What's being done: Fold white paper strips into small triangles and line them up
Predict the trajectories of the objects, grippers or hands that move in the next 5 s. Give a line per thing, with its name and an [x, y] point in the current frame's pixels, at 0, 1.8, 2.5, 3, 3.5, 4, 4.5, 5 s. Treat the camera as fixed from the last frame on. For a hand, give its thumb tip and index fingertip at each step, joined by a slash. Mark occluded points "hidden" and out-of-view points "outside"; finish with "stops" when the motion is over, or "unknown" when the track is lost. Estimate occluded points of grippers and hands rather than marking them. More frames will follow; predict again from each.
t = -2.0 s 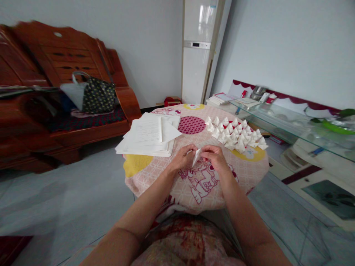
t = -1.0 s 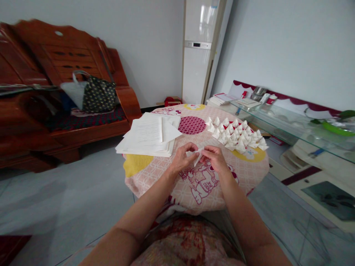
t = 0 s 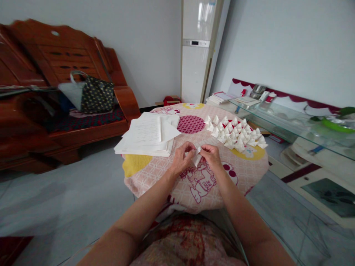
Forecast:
small folded white paper: [197, 157] [205, 152] [196, 151] [197, 147] [197, 152] stops
left hand: [194, 151]/[195, 152] [197, 151]/[198, 154] [184, 139]/[188, 145] [196, 151]/[196, 150] [200, 155]/[195, 148] [199, 154]/[197, 148] [197, 153]/[198, 148] [195, 152]/[197, 147]
right hand: [199, 151]/[200, 155] [211, 142]/[212, 148] [205, 149]/[204, 149] [202, 150]/[196, 145] [201, 150]/[200, 152] stops

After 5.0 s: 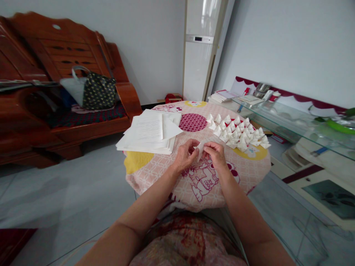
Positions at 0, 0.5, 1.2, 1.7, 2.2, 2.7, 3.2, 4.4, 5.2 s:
small folded white paper: [200, 150] [200, 151] [200, 153] [201, 153] [201, 152] [199, 153] [196, 149] [200, 159] [200, 161]
left hand: [197, 151]/[199, 146] [197, 150]/[197, 150] [198, 148]/[199, 149] [197, 149]/[198, 151] [197, 147]/[196, 150] [200, 146]/[196, 149] [192, 140]/[189, 147] [201, 160]/[198, 160] [196, 158]/[197, 154]
right hand: [204, 148]/[203, 152] [199, 148]/[202, 151] [202, 148]/[204, 151] [202, 150]/[203, 152] [205, 144]/[206, 153] [202, 147]/[202, 151] [203, 149]/[203, 150] [205, 162]/[205, 161] [204, 160]/[205, 159]

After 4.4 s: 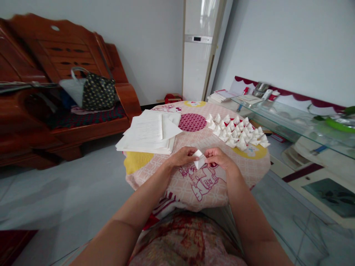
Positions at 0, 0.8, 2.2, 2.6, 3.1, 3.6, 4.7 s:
left hand: [200, 159]/[198, 160] [196, 158]/[197, 154] [196, 156]/[196, 154] [194, 156]/[195, 153] [197, 157]/[201, 158] stops

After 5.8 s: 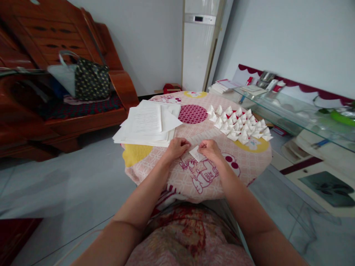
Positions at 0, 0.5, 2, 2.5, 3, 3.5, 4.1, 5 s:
small folded white paper: [196, 154] [197, 154] [197, 154] [197, 153] [197, 154] [197, 155] [197, 155] [202, 140]
left hand: [188, 147]/[190, 148] [190, 149]/[188, 154] [191, 144]/[191, 153] [190, 145]/[191, 153] [192, 150]/[190, 157] [189, 154]/[192, 153] [190, 153]/[193, 151] [200, 136]/[195, 137]

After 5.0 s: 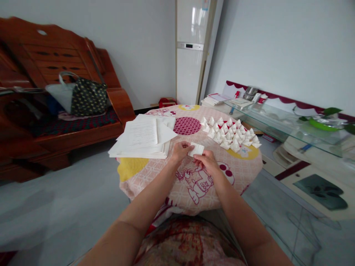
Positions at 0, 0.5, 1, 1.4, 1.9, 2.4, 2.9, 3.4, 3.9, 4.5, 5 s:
small folded white paper: [197, 150] [198, 151] [189, 146] [197, 158] [202, 151] [201, 153] [201, 155] [200, 157] [200, 157] [203, 154] [203, 154]
left hand: [195, 146]/[190, 148] [195, 147]/[193, 153] [187, 143]/[185, 148] [198, 151]/[193, 157] [198, 153]/[194, 154] [196, 154]/[193, 154] [195, 157]/[194, 157] [191, 161]/[196, 159] [192, 161]/[196, 152] [195, 159]/[194, 159] [197, 155]/[195, 157]
right hand: [194, 155]/[195, 157] [195, 158]/[196, 160] [199, 153]/[199, 158] [198, 150]/[199, 155] [204, 148]/[205, 150] [203, 149]/[205, 153] [201, 152]/[205, 157] [199, 154]/[202, 158] [198, 154]/[203, 159] [203, 150]/[204, 154] [204, 149]/[207, 154]

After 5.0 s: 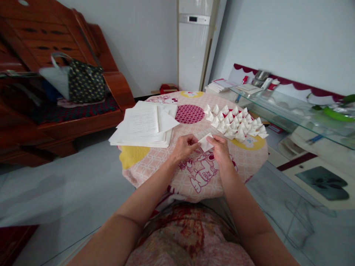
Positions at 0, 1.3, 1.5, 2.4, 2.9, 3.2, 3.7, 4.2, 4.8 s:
small folded white paper: [206, 143] [203, 146] [203, 144] [195, 136] [195, 136] [195, 137] [195, 140] stops
left hand: [200, 144]/[197, 146] [198, 142]/[195, 146] [199, 140]/[197, 143] [189, 137]/[190, 140] [192, 140]/[195, 140] [193, 138]/[194, 140] [192, 140]/[192, 143] [192, 140]/[191, 139] [193, 140]/[190, 141]
right hand: [207, 139]/[210, 144] [203, 140]/[204, 145] [202, 137]/[203, 141] [197, 140]/[195, 143] [197, 141]/[196, 143] [198, 137]/[196, 140] [198, 140]/[200, 144] stops

